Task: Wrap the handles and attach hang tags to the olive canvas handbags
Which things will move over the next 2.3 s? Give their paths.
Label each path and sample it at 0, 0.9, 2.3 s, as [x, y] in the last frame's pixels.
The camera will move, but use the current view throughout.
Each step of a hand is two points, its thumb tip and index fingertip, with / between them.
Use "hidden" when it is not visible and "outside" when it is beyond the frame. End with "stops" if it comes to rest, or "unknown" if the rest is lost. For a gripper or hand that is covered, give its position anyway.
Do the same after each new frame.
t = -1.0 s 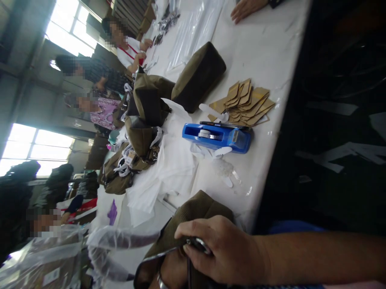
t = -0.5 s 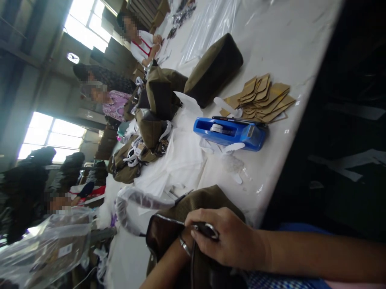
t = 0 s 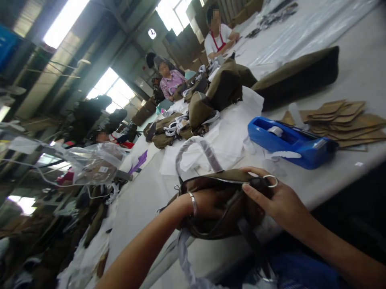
olive canvas handbag with wrapped handles: [223, 205] [230, 200] [230, 200]
large white stuffing paper sheet: [144, 210] [144, 210] outside
left hand: [228, 215]/[240, 193] [175, 215]/[170, 212] outside
right hand: [243, 184]/[240, 170] outside [162, 248]/[170, 231]

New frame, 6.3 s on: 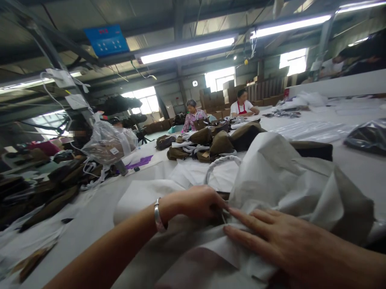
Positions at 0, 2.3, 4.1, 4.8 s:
olive canvas handbag with wrapped handles: [266, 269] [266, 269] [267, 240] [259, 241]
large white stuffing paper sheet: [247, 213] [247, 212] [236, 214] [240, 205]
left hand: [220, 219]/[230, 218] [253, 205]/[263, 195] [232, 207]/[234, 202] [216, 205]/[221, 200]
right hand: [274, 250]/[228, 230] [248, 226]/[234, 221] [253, 204]/[226, 189] [251, 199]/[228, 186]

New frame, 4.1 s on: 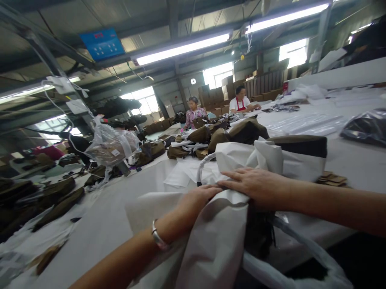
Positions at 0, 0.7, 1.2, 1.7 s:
olive canvas handbag with wrapped handles: [259, 229] [246, 229] [233, 224] [226, 223]
large white stuffing paper sheet: [226, 205] [230, 197] [230, 184] [223, 176]
left hand: [221, 198]/[224, 194] [209, 198]/[214, 193] [146, 212]/[143, 201] [163, 195]/[166, 183]
right hand: [243, 195]/[218, 183] [240, 191]/[219, 180] [223, 210]/[201, 199] [217, 213]/[200, 205]

